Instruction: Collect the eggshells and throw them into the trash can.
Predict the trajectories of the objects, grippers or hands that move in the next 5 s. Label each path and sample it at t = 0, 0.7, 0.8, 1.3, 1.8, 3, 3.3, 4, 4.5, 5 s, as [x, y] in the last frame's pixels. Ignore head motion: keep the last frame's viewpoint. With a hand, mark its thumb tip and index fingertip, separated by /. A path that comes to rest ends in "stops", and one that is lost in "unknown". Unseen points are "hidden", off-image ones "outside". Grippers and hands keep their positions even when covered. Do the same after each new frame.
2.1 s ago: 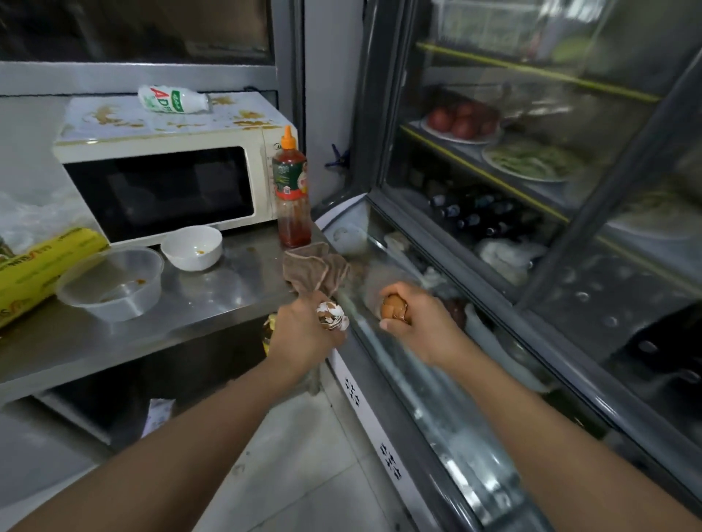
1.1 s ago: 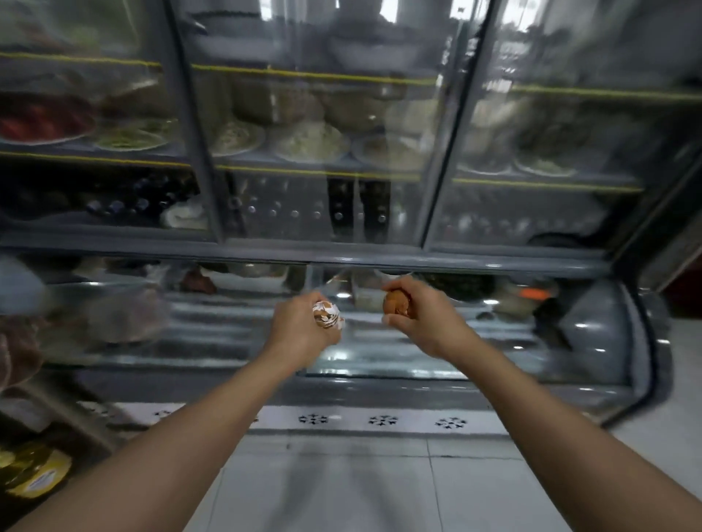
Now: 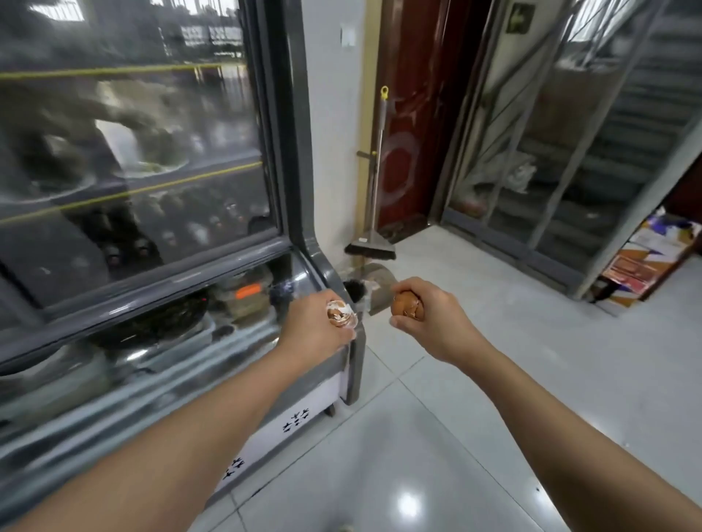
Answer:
white and brown crushed eggshells: [340, 314] [409, 219] [413, 211] [404, 197] [374, 196] [350, 270] [347, 289] [353, 298] stops
brown stacked eggshells: [407, 305] [450, 220] [452, 210] [430, 191] [393, 191] [357, 263] [353, 285] [359, 301] stops
left hand: [355, 333]/[348, 314] [421, 226]/[414, 213] [426, 216]/[418, 205] [416, 200]/[409, 193] [384, 196]/[377, 191] [355, 266]/[348, 265] [351, 286]/[346, 285] [352, 286]/[341, 284] [350, 241]/[338, 238] [352, 192]/[336, 187]
right hand: [388, 316]/[388, 288] [442, 215]/[442, 201] [446, 206]/[443, 192] [431, 188]/[425, 179] [394, 187]/[388, 179] [359, 260]/[353, 256] [355, 281]/[348, 278] [359, 280]/[349, 275] [358, 235]/[347, 231] [359, 189]/[345, 180]

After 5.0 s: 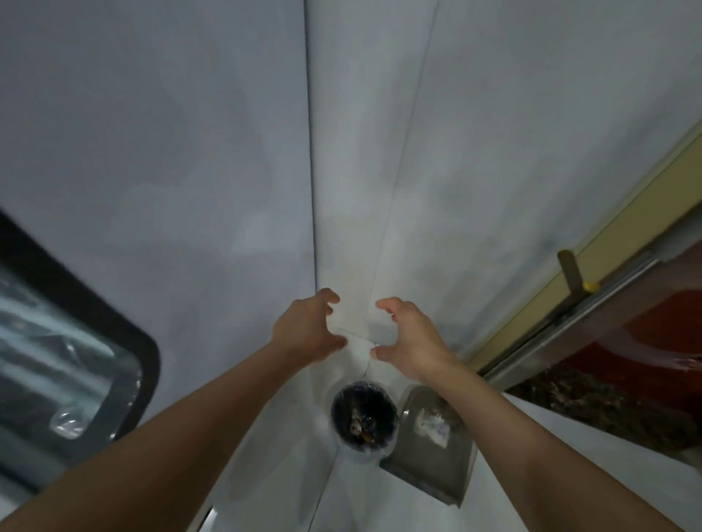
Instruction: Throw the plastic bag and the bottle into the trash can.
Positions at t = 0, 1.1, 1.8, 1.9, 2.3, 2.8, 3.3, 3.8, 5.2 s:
left hand: [347, 338]/[338, 298] outside unknown
right hand: [370, 347]/[376, 299] outside unknown

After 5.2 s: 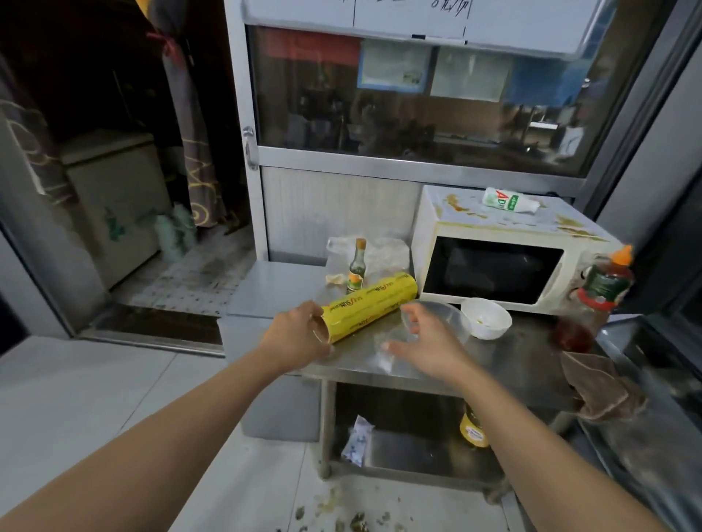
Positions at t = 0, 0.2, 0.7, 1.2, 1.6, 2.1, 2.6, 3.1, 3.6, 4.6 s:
clear plastic bag: [373, 256] [373, 256] [373, 256] [373, 256] [373, 256] [373, 256] [373, 256] [368, 257] [380, 269] [376, 273]
small beige scrap: [336, 280] [336, 280] [336, 280] [336, 280] [336, 280] [332, 278] [327, 244] [355, 209] [352, 222] [352, 222]
left hand: [331, 347]/[321, 311] [316, 308]/[306, 281] [285, 270]/[278, 253] [261, 250]/[266, 237] [282, 246]/[289, 236] [304, 246]/[313, 238] [310, 229]/[321, 223] [324, 226]/[337, 217] [337, 242]/[350, 232] [336, 242]/[350, 232]
right hand: [378, 342]/[398, 304] [356, 299]/[372, 270] [316, 260]/[332, 244] [299, 258]/[316, 251] [319, 263]/[338, 253] [332, 279]/[332, 281] [332, 250]/[329, 248] [363, 211]/[364, 211] [346, 245]/[367, 246] [362, 250]/[365, 246]

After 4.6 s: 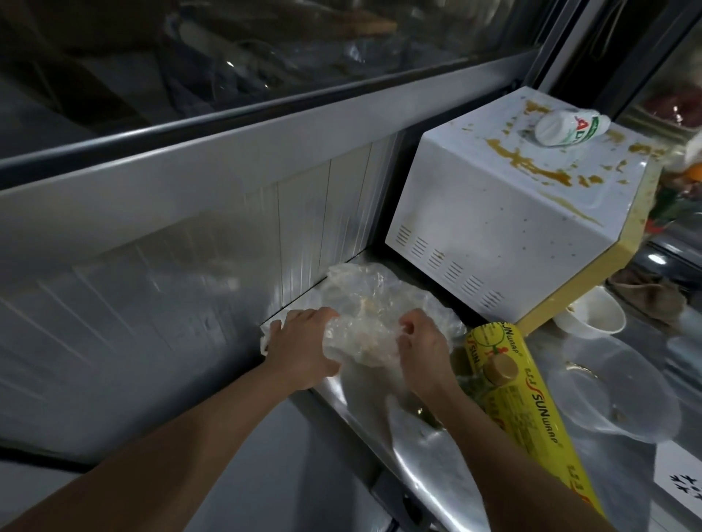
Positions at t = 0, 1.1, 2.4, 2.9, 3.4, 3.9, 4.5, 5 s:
clear plastic bag: [371, 318] [373, 310] [391, 297] [444, 237] [459, 183] [456, 188] [473, 192] [524, 265]
white AD drink bottle: [570, 127] [570, 127] [570, 127] [570, 127] [570, 127] [554, 131] [590, 122] outside
left hand: [343, 358]/[340, 308] [369, 336]/[373, 277] [362, 297]/[369, 265] [433, 226]/[441, 189] [473, 153]/[475, 116] [470, 158]/[473, 122] [490, 159]/[492, 113] [545, 293]/[552, 230]
right hand: [402, 333]/[398, 319] [377, 337]/[410, 299] [413, 287]/[444, 240] [538, 212]/[573, 172] [589, 147]/[616, 96] [566, 141]/[566, 99] [609, 138]/[615, 92] outside

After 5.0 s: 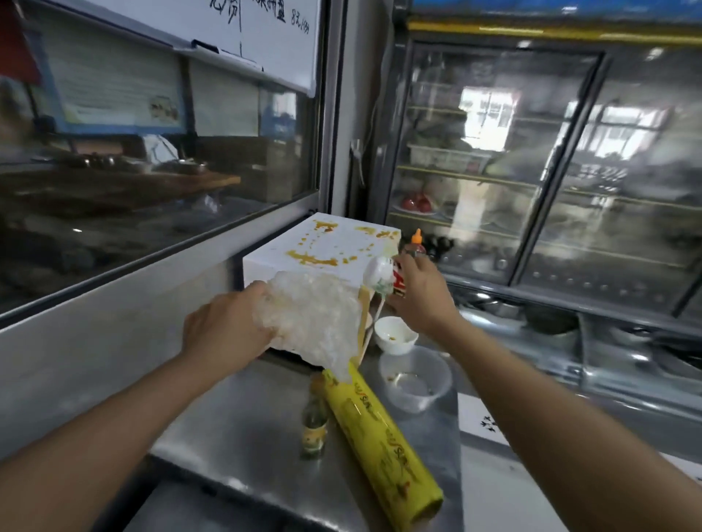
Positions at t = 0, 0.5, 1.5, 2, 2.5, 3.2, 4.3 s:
clear plastic bag: [313, 318] [476, 432] outside outside outside outside outside
white AD drink bottle: [386, 276] [584, 400] hidden hidden hidden outside outside
left hand: [273, 322]/[269, 295] [420, 412]/[419, 366] outside outside outside outside outside
right hand: [388, 296]/[395, 260] [578, 426]/[598, 365] unknown

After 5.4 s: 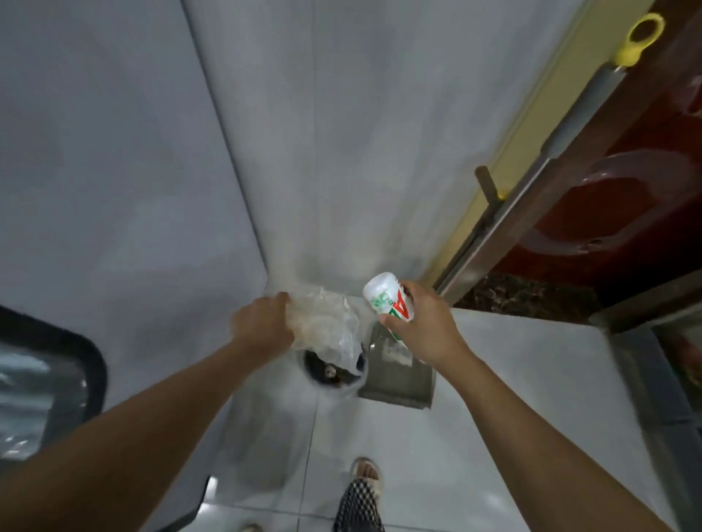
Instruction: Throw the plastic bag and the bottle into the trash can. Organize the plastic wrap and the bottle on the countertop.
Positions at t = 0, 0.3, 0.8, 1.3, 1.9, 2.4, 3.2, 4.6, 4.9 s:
clear plastic bag: [325, 326] [329, 326] [335, 351] [337, 359] [318, 366] [323, 371] [323, 371] hidden hidden
white AD drink bottle: [389, 298] [376, 292] [364, 331] [353, 346] [326, 358] [334, 363] [334, 363] hidden hidden
left hand: [288, 323]/[286, 296] [300, 325]/[296, 302] [319, 353]/[315, 334] [337, 368]/[325, 343] [318, 365]/[308, 343] [311, 348]/[298, 321] [264, 352]/[219, 309] unknown
right hand: [378, 313]/[394, 285] [369, 303]/[381, 283] [359, 338]/[368, 326] [350, 354]/[356, 341] [326, 365]/[330, 350] [335, 344]/[339, 322] [293, 326]/[292, 265] unknown

